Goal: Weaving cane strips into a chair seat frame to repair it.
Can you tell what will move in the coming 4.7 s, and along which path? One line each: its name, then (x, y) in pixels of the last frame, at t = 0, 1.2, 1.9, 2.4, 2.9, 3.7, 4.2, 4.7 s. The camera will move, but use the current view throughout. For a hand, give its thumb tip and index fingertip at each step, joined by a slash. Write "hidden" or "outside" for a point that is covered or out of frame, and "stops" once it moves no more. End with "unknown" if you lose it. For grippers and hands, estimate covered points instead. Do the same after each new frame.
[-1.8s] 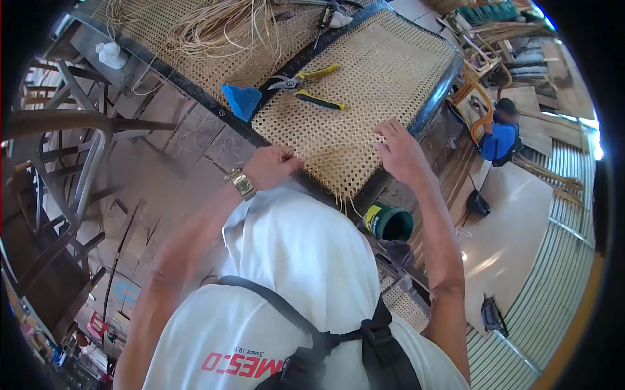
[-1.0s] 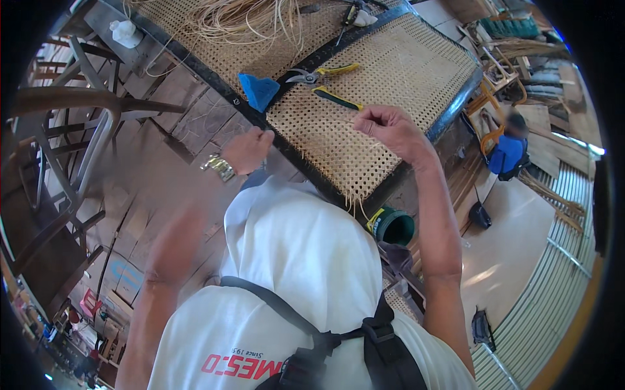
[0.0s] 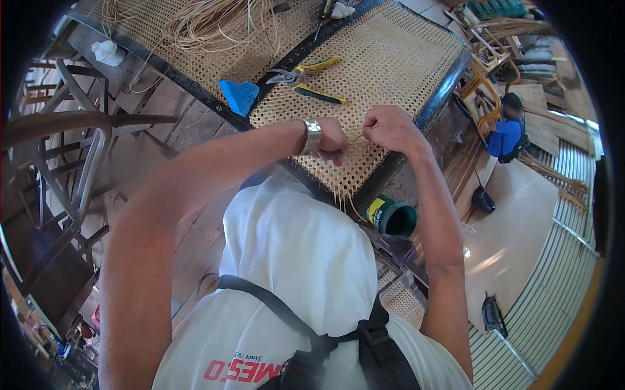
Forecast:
slim metal weaving tool: hidden hidden hidden (276, 140) (302, 137) (320, 146) (331, 152) hidden
thin cane strip: (356, 137) (343, 141) (346, 141) (319, 143) (343, 129) (347, 136) (345, 137) (346, 141)
left hand: (346, 150)/(340, 158) (334, 146)/(318, 145) (344, 153)/(326, 144) (289, 144)/(275, 144) (302, 139)/(300, 147) (339, 151)/(335, 161) (334, 145)/(331, 154) (342, 144)/(325, 158)
right hand: (369, 130)/(371, 128) (362, 141)/(361, 136) (365, 141)/(361, 137) (348, 138)/(348, 135) (357, 124)/(361, 123) (349, 133)/(356, 128) (354, 136)/(352, 132) (355, 140)/(352, 136)

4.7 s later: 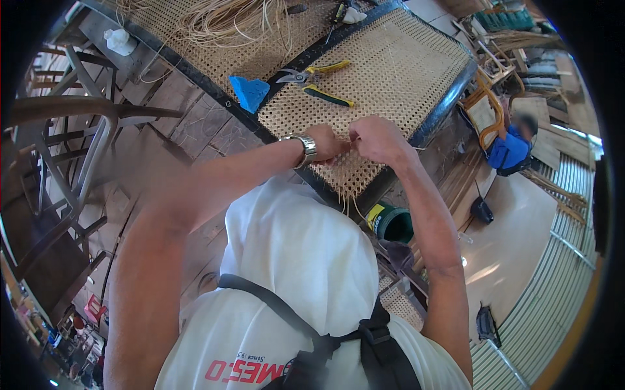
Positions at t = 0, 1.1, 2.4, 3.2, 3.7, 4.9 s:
slim metal weaving tool: hidden (325, 158) hidden (311, 162) hidden hidden
thin cane strip: (352, 144) (347, 142) (334, 144) (336, 143) (339, 141) (333, 145)
left hand: (348, 147)/(330, 159) (329, 153)/(325, 159) (324, 148)/(302, 148) (318, 156)/(317, 160) (328, 155)/(320, 164) (338, 146)/(321, 162)
right hand: (361, 144)/(357, 140) (355, 135)/(363, 134) (351, 146)/(347, 140) (346, 136)/(351, 133) (357, 133)/(355, 131) (345, 145)/(345, 140)

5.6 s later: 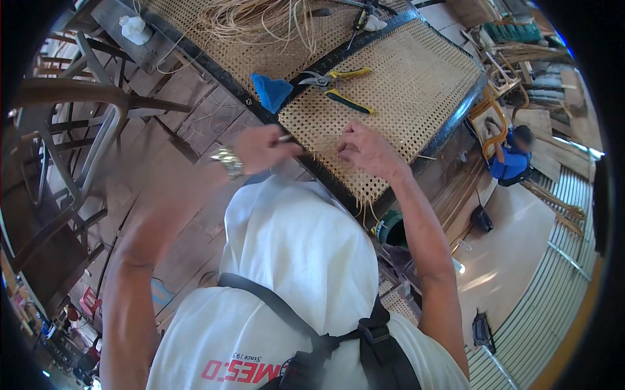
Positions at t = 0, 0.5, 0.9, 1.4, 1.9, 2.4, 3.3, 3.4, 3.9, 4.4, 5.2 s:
slim metal weaving tool: (285, 139) (323, 145) (297, 140) (317, 163) (329, 163) (325, 162) (320, 161) (322, 163) hidden hidden (326, 151)
thin cane strip: (322, 152) (350, 142) (325, 149) (344, 146) (346, 149) (344, 149) (336, 149) (337, 148) (342, 150) (336, 151) (340, 147)
left hand: (297, 150)/(276, 148) (339, 151)/(326, 152) (313, 146)/(295, 151) (325, 161)/(322, 169) (336, 161)/(327, 168) (341, 148)/(324, 166) (321, 160)/(313, 170) (328, 159)/(319, 168) (337, 161)/(329, 173) (333, 156)/(316, 165) (322, 163)/(317, 156)
right hand: (344, 159)/(338, 144) (366, 136)/(368, 129) (342, 147)/(342, 141) (351, 141)/(357, 139) (356, 137)/(361, 137) (352, 148)/(354, 144) (343, 142)/(346, 143) (344, 146)/(347, 145) (350, 139)/(355, 139) (345, 152)/(346, 148) (346, 152)/(347, 149)

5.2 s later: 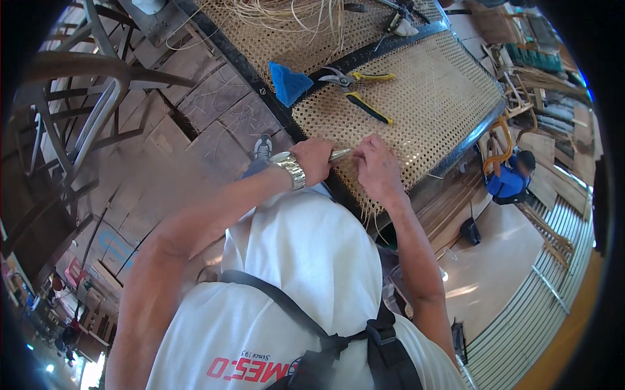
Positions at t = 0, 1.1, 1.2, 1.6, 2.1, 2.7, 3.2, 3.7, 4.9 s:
slim metal weaving tool: (338, 154) (281, 125) (283, 136) (323, 168) (329, 165) (329, 164) (325, 166) (221, 136) hidden
thin cane strip: (353, 152) (329, 146) (331, 147) (342, 155) (343, 156) (340, 152) (340, 156) (314, 155) (335, 154)
left hand: (332, 165)/(328, 157) (290, 137)/(269, 143) (286, 147)/(273, 157) (328, 168)/(319, 177) (332, 165)/(323, 174) (331, 162)/(322, 172) (339, 161)/(323, 173) (228, 144)/(215, 146) (331, 161)/(320, 175)
right hand: (358, 159)/(360, 156) (341, 145)/(340, 142) (342, 149)/(342, 146) (355, 150)/(358, 148) (356, 146)/(360, 145) (351, 157)/(353, 153) (350, 158)/(350, 154) (347, 168)/(345, 159) (348, 150)/(349, 149)

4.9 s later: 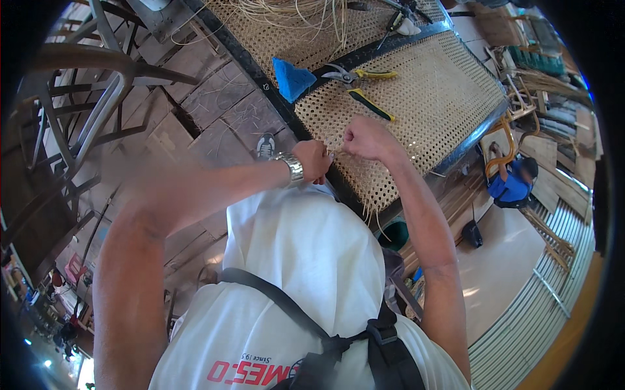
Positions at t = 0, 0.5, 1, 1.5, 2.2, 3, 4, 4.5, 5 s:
yellow and green handled pruning shears: (353, 78) (353, 78) (353, 78) (353, 78) (353, 78) (353, 78) (349, 162) (342, 175) (343, 181)
slim metal weaving tool: hidden (327, 151) (320, 146) (327, 144) (308, 165) (294, 131) (293, 139) (291, 146) (307, 153)
thin cane strip: (337, 151) (336, 151) (341, 143) (344, 142) (329, 173) (316, 149) stops
left hand: (333, 158)/(322, 171) (333, 157)/(314, 163) (319, 154)/(308, 149) (334, 153)/(317, 152) (314, 198)/(325, 187) (309, 143)/(298, 146) (310, 141)/(306, 148) (307, 145)/(303, 151) (311, 155)/(311, 149)
right hand: (350, 147)/(351, 145) (346, 155)/(344, 151) (352, 150)/(354, 144) (355, 141)/(356, 137) (329, 160)/(332, 143) (330, 150)/(334, 137) (354, 154)/(358, 179) (342, 175)/(351, 189) (344, 171)/(347, 191)

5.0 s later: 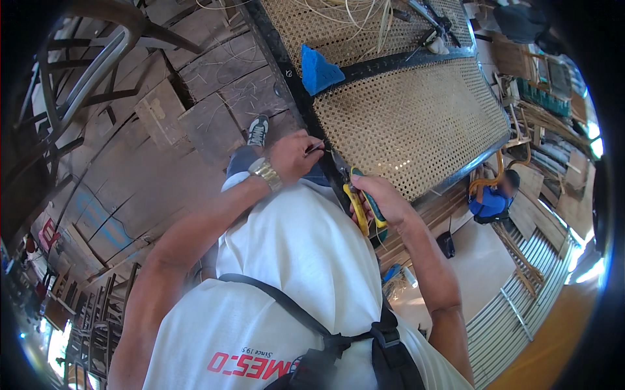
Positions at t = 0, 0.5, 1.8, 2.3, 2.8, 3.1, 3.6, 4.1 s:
yellow and green handled pruning shears: (353, 187) (352, 184) (352, 188) (344, 169) (373, 85) stops
slim metal weaving tool: (314, 149) (329, 151) hidden (289, 133) (319, 150) (320, 149) (323, 144) (320, 151)
left hand: (319, 152)/(319, 145) (325, 154)/(323, 149) (310, 140)/(305, 135) (301, 135)/(298, 132) (325, 154)/(324, 146) (321, 152)/(320, 142) (323, 150)/(324, 142) (325, 155)/(326, 144)
right hand: (354, 177)/(351, 195) (356, 174)/(353, 195) (350, 170)/(346, 187) (351, 184)/(351, 181) (344, 129)/(348, 115) (336, 147)/(337, 137) (341, 156)/(338, 150) (340, 154)/(337, 143)

